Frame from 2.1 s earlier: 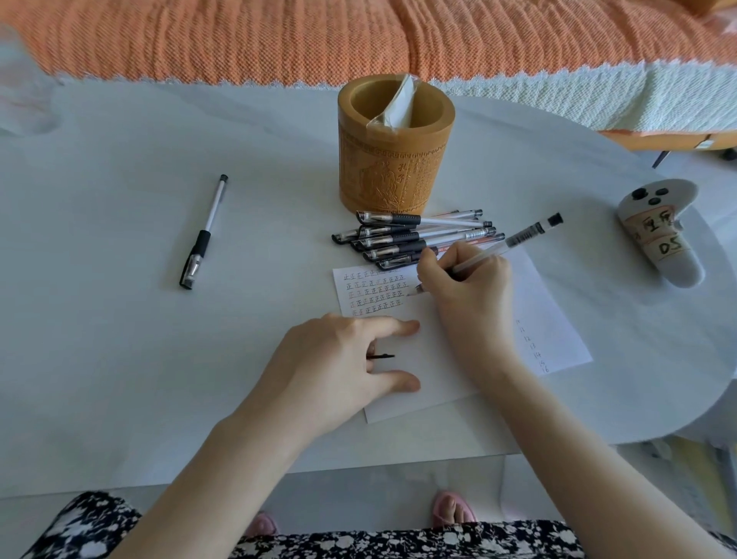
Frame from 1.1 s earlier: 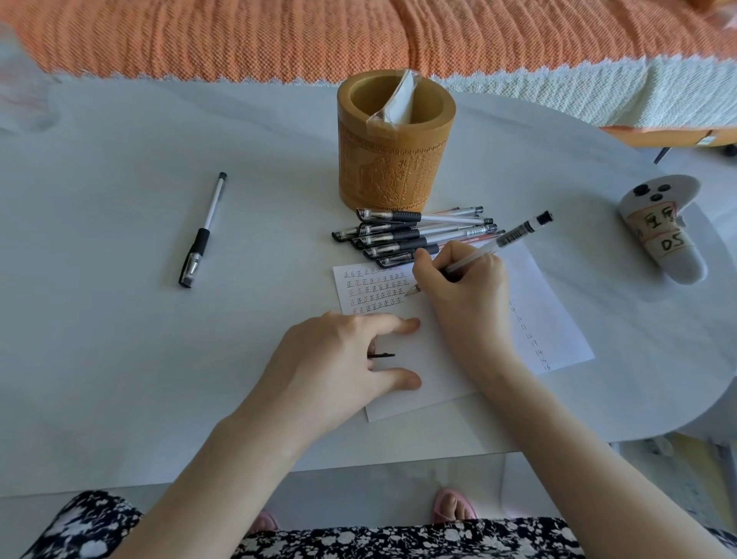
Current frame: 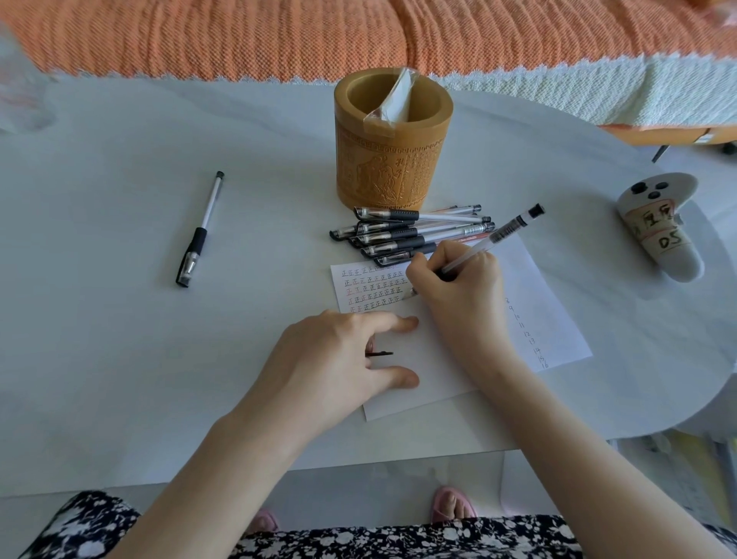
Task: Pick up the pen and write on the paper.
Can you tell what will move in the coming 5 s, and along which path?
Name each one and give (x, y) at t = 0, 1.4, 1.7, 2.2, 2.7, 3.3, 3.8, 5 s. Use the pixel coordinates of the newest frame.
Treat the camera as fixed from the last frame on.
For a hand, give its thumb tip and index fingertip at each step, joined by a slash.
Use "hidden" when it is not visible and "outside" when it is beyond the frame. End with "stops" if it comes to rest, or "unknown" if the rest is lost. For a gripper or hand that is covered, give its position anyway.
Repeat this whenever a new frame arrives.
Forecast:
black gel pen: (476, 250) (465, 265) (459, 262) (454, 259) (574, 266) (726, 515) outside hidden
black gel pen: (200, 228) (200, 228) (200, 228) (200, 228) (200, 228) (200, 228) (200, 228) (187, 185)
left hand: (430, 375)/(427, 314) (411, 314)/(430, 287) (414, 308)/(424, 320) (414, 305)/(396, 340) (548, 329)/(519, 352) outside (656, 418)/(648, 396) (160, 225)/(182, 200)
right hand: (416, 262)/(439, 293) (395, 272)/(417, 295) (414, 270)/(415, 289) (423, 270)/(426, 281) (520, 260)/(504, 305) (699, 474)/outside (715, 425)/(717, 398) (408, 260)/(400, 265)

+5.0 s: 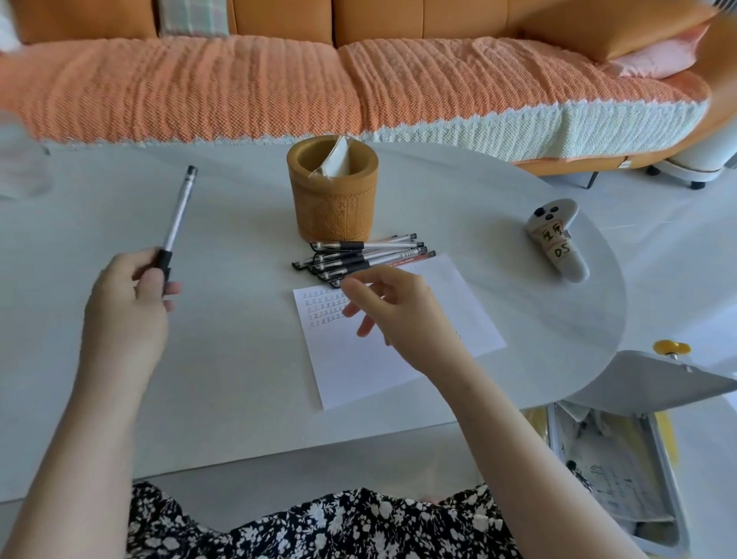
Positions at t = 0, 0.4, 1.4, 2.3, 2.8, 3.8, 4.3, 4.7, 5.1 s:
black gel pen: (172, 234) (369, 268) (410, 271) stops
left hand: (149, 267)/(168, 246) (337, 297)/(353, 298) (374, 369)/(373, 316) stops
right hand: (346, 279)/(344, 284) (344, 270)/(344, 286) (358, 263)/(368, 283) (368, 278)/(384, 297) (364, 278)/(386, 297) (367, 284)/(385, 296) stops

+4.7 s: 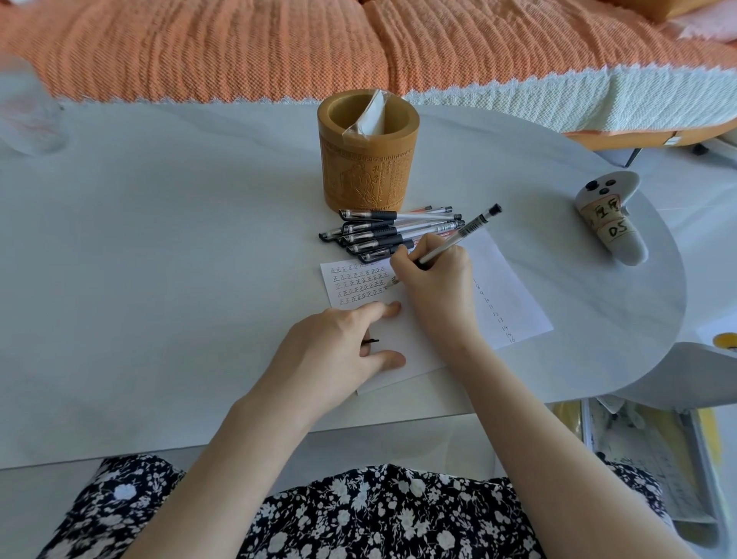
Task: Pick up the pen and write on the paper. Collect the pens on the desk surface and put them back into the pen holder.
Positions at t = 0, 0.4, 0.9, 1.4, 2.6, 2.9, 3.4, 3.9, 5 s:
black gel pen: (448, 243) (445, 244) (444, 244) (446, 243) (446, 254) (439, 266) (415, 254) (409, 254) (400, 262)
left hand: (409, 349)/(408, 296) (411, 348)/(408, 298) (412, 348)/(408, 296) (412, 348)/(409, 295) (382, 311)/(401, 265) (381, 297)/(385, 291) (380, 280)/(376, 308) (377, 276)/(375, 296) (390, 341)/(385, 296)
right hand: (399, 253)/(423, 273) (399, 258)/(418, 273) (398, 257)/(420, 272) (403, 258)/(426, 270) (406, 245)/(403, 284) (381, 255)/(395, 280) (399, 244)/(390, 274) (390, 243)/(394, 272) (400, 265)/(396, 210)

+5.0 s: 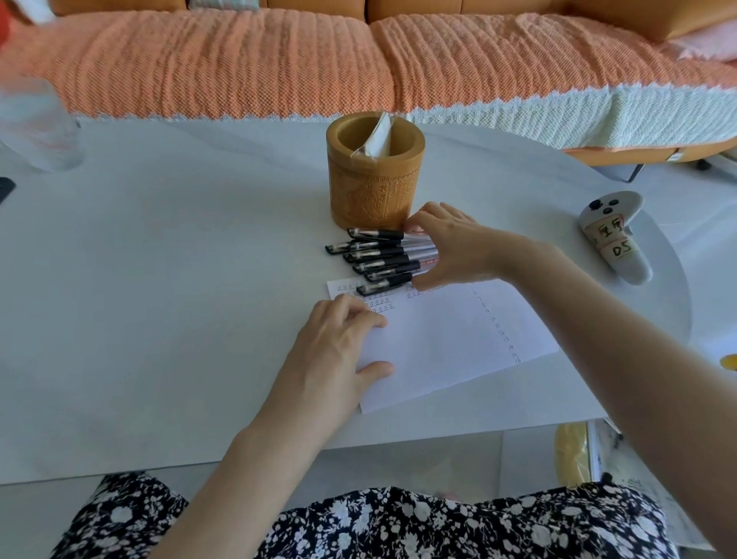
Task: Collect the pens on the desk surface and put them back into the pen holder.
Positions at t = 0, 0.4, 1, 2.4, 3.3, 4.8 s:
bunch of gel pens: (398, 252) (403, 252) (433, 206) (502, 187) (417, 117) (308, 165)
bamboo pen holder: (374, 173) (374, 173) (374, 173) (388, 247) (387, 263) (387, 263)
left hand: (395, 359)/(390, 314) (397, 359)/(392, 312) (384, 345)/(381, 308) (447, 276)/(346, 195) (390, 91)/(439, 141) (329, 164)/(351, 175)
right hand: (406, 283)/(401, 228) (402, 279)/(395, 232) (418, 229)/(424, 225) (461, 194)/(468, 199) (385, 96)/(368, 136) (384, 134)/(390, 163)

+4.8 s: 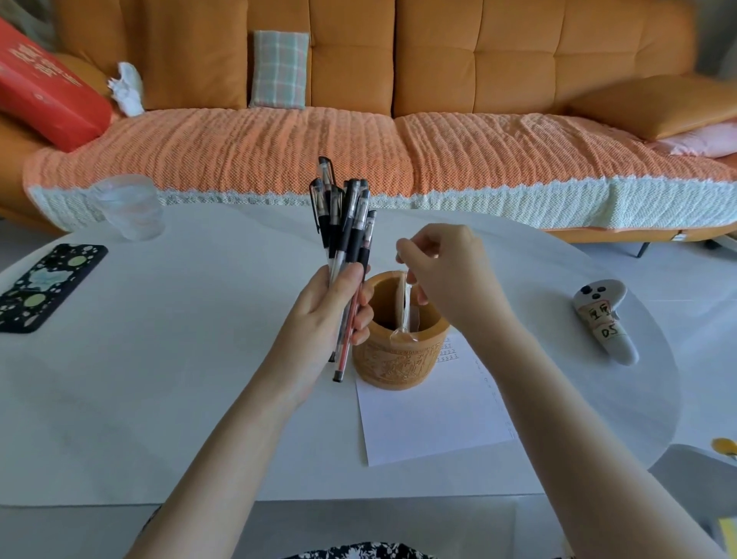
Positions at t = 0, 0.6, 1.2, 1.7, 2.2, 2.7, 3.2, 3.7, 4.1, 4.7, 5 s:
bunch of gel pens: (346, 265) (244, 271) (218, 301) (265, 286) (343, 291) (369, 292) (365, 288) (344, 280) (344, 279) (360, 282) (335, 279)
black gel pen: hidden (306, 317) (301, 332) (395, 221) (385, 296) stops
red-ink gel pen: (355, 297) (258, 299) (227, 326) (275, 318) (347, 330) (381, 327) (380, 326) (445, 248) (461, 253) hidden hidden
left hand: (361, 267)/(376, 273) (257, 267)/(273, 272) (227, 296)/(239, 301) (281, 284)/(293, 291) (363, 295)/(371, 307) (387, 292)/(397, 311) (385, 290)/(391, 309) (366, 291)/(360, 314) (370, 291)/(370, 303) (378, 293)/(385, 315) (355, 287)/(370, 325)
right hand: (401, 240)/(405, 259) (338, 247)/(339, 264) (299, 327)/(300, 317) (390, 224)/(398, 220) (371, 237)/(381, 271) (390, 260)/(389, 280) (390, 271)/(383, 277) (472, 215)/(476, 215) (478, 213)/(485, 214) (365, 244)/(376, 260) (370, 242)/(372, 262)

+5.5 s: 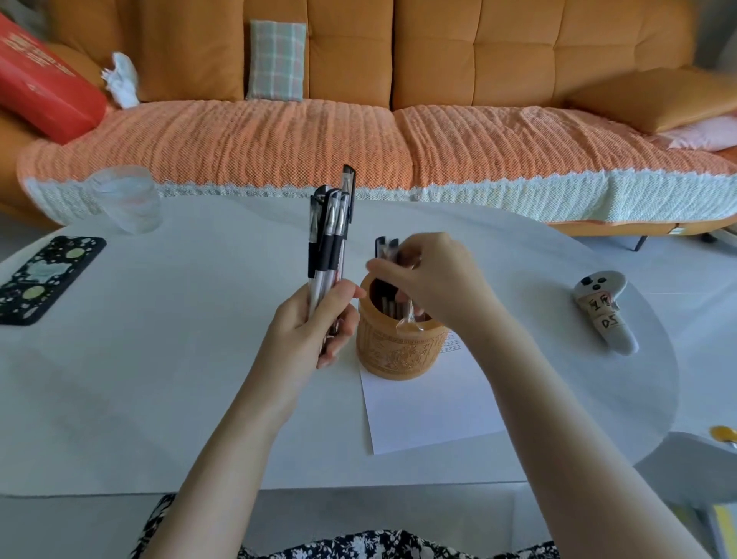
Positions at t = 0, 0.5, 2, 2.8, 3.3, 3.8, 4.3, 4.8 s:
bunch of gel pens: (327, 265) (366, 272) (416, 227) (385, 284) (392, 281) (396, 273) stops
left hand: (349, 282)/(361, 299) (384, 293)/(402, 312) (373, 263)/(378, 243) (365, 298)/(368, 262) (389, 277)/(368, 219) (390, 271)/(384, 221) (393, 277)/(386, 224) (391, 269)/(375, 203)
right hand: (373, 260)/(401, 269) (388, 211)/(388, 229) (423, 171)/(431, 190) (368, 247)/(376, 218) (392, 250)/(370, 245) (403, 293)/(422, 311) (407, 293)/(418, 321) (409, 287)/(420, 326)

